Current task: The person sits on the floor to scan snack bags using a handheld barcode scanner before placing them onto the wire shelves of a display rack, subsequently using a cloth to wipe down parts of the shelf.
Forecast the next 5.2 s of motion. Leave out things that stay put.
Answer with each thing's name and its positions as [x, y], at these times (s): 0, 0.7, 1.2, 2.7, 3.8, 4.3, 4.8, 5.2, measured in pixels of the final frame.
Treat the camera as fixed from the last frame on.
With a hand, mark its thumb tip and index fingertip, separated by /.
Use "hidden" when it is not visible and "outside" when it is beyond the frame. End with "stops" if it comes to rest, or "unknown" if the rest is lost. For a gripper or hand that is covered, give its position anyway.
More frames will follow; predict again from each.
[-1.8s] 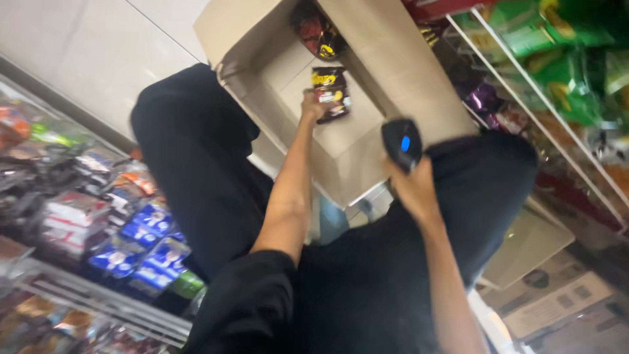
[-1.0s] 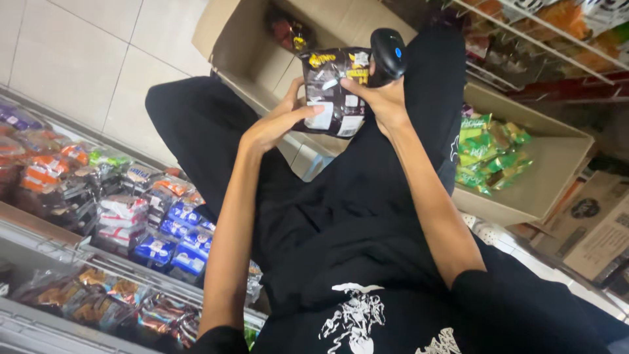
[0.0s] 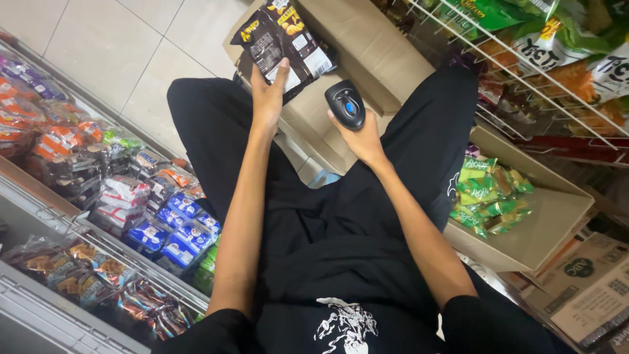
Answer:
black handheld barcode scanner: [346, 104] [375, 89] [365, 93] outside hidden hidden hidden [360, 112]
dark brown Chitato chip bag: [285, 49] [324, 70] [313, 83] outside hidden hidden hidden hidden
left hand: [284, 61]/[276, 49] [317, 79]/[314, 67] [299, 66]/[306, 67] outside unknown
right hand: [330, 114]/[338, 117] [341, 106]/[354, 88] [334, 115]/[347, 97] unknown

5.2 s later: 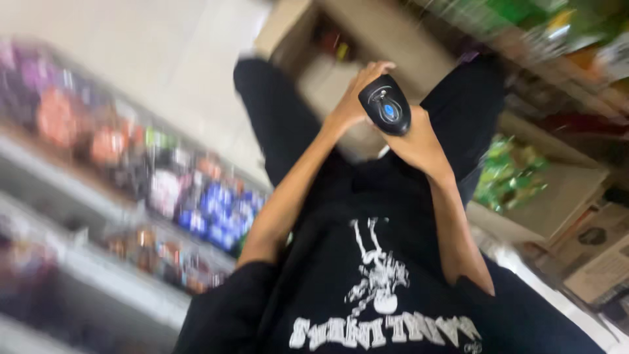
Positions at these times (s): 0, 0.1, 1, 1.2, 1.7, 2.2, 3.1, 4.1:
black handheld barcode scanner: [385, 105] [359, 145] [407, 82] [401, 82] [393, 80] [419, 70] [410, 86] [392, 86]
dark brown Chitato chip bag: [334, 41] [334, 41] [334, 41] [334, 41] [336, 43] [364, 88] [364, 101] [323, 20]
left hand: [391, 108]/[393, 69] [346, 145]/[360, 111] [353, 65]/[342, 40] [358, 60]/[345, 41] [354, 66]/[336, 55] [362, 87]/[364, 54] [343, 66]/[347, 53] [324, 35]/[319, 29]
right hand: [372, 129]/[383, 126] [349, 154]/[358, 149] [386, 91]/[392, 93] [380, 89]/[389, 92] [375, 88]/[381, 94] [396, 78]/[401, 84] [378, 109]/[402, 86] [376, 95]/[386, 110]

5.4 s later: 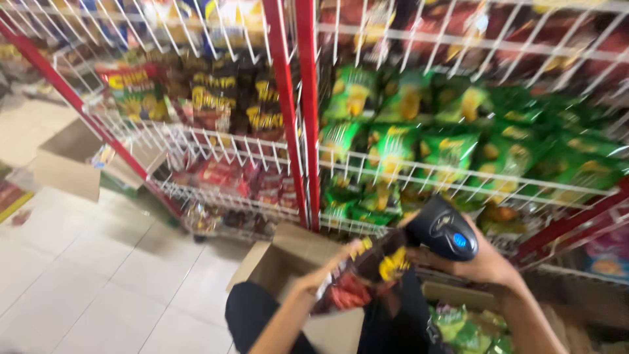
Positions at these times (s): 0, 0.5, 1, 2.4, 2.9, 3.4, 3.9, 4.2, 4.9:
black handheld barcode scanner: [444, 230] outside outside [363, 261] [345, 313] [322, 316] [330, 315] [333, 322] [315, 344]
dark brown Chitato chip bag: [364, 275] outside outside hidden hidden hidden hidden hidden hidden
open brown cardboard box: [300, 275] [300, 275] [300, 275] [300, 275] [300, 275] [303, 295] [303, 298] [293, 296] [267, 311]
left hand: [353, 252]/[378, 263] outside outside [335, 268]/[352, 269] [341, 344]/[353, 339] outside/[315, 333] outside outside/[303, 350] outside/[285, 347]
right hand: [409, 258]/[409, 222] outside outside [339, 265]/[340, 263] [339, 326]/[337, 325] [316, 327]/[323, 328] [323, 327]/[330, 326] [326, 334]/[336, 333] outside/[311, 336]

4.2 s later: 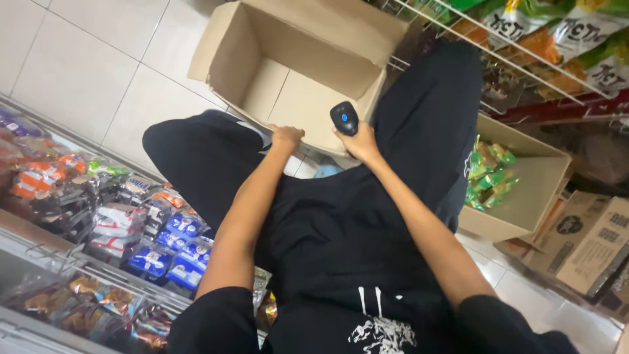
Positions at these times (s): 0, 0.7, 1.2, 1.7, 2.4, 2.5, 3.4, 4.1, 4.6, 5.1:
black handheld barcode scanner: [344, 118] [319, 136] [321, 128] [320, 115] [349, 95] [401, 89] hidden hidden hidden hidden
open brown cardboard box: [300, 79] [260, 95] [257, 93] [249, 60] outside stops
left hand: [295, 141]/[301, 136] [279, 136]/[283, 130] [274, 136]/[277, 132] [284, 133]/[284, 133] [200, 115]/[211, 103] [190, 105]/[208, 98] unknown
right hand: [334, 128]/[344, 129] [319, 146]/[316, 127] [319, 143]/[323, 137] [309, 125]/[323, 115] [347, 64]/[341, 79] [391, 63]/[383, 69] unknown

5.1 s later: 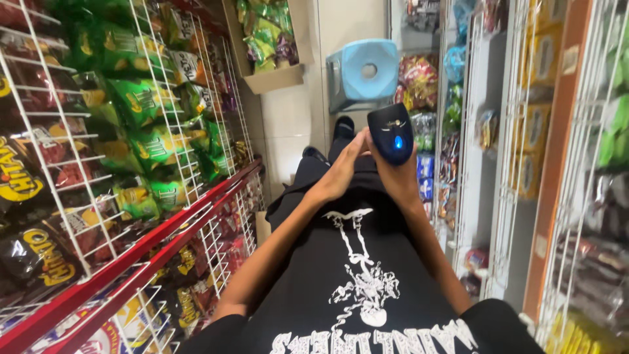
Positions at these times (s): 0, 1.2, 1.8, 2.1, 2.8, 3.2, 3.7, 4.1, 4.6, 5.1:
black handheld barcode scanner: [391, 134] outside outside outside outside outside outside outside outside outside
left hand: [359, 134]/[380, 125] outside outside outside outside outside outside outside outside outside
right hand: [368, 138]/[372, 138] outside/[296, 5] outside outside outside outside outside outside outside outside

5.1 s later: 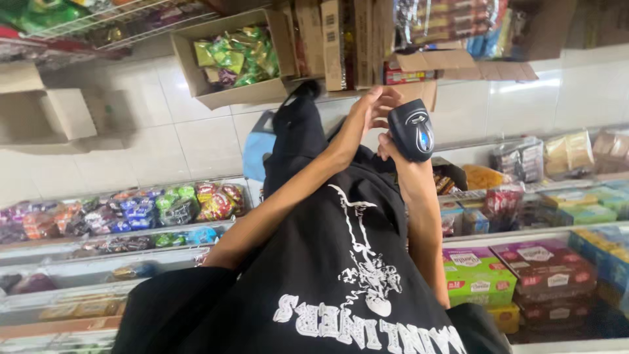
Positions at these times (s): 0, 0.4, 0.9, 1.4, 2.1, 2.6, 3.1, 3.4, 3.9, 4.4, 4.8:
black handheld barcode scanner: [412, 131] [374, 54] [365, 19] [417, 7] [358, 44] [276, 123] [271, 122] [261, 101] [280, 97] [338, 70] [330, 86]
light blue plastic stool: [259, 149] [259, 149] [259, 149] [259, 149] [259, 149] [272, 154] [281, 150] [261, 143] [255, 137] stops
left hand: [378, 91]/[397, 95] [317, 23]/[347, 31] outside [343, 25]/[351, 19] [337, 69]/[350, 63] [283, 156]/[287, 162] [300, 148]/[303, 175] [272, 143]/[263, 169] [276, 153]/[256, 165] [319, 90]/[333, 82] [298, 105]/[305, 76]
right hand: [383, 138]/[387, 126] [341, 69]/[349, 62] [337, 44]/[341, 32] [394, 43]/[394, 30] [348, 71]/[351, 67] [282, 139]/[281, 131] [275, 127]/[274, 123] [265, 113]/[267, 109] [277, 110]/[280, 106] [334, 90]/[331, 82] [318, 98]/[321, 76]

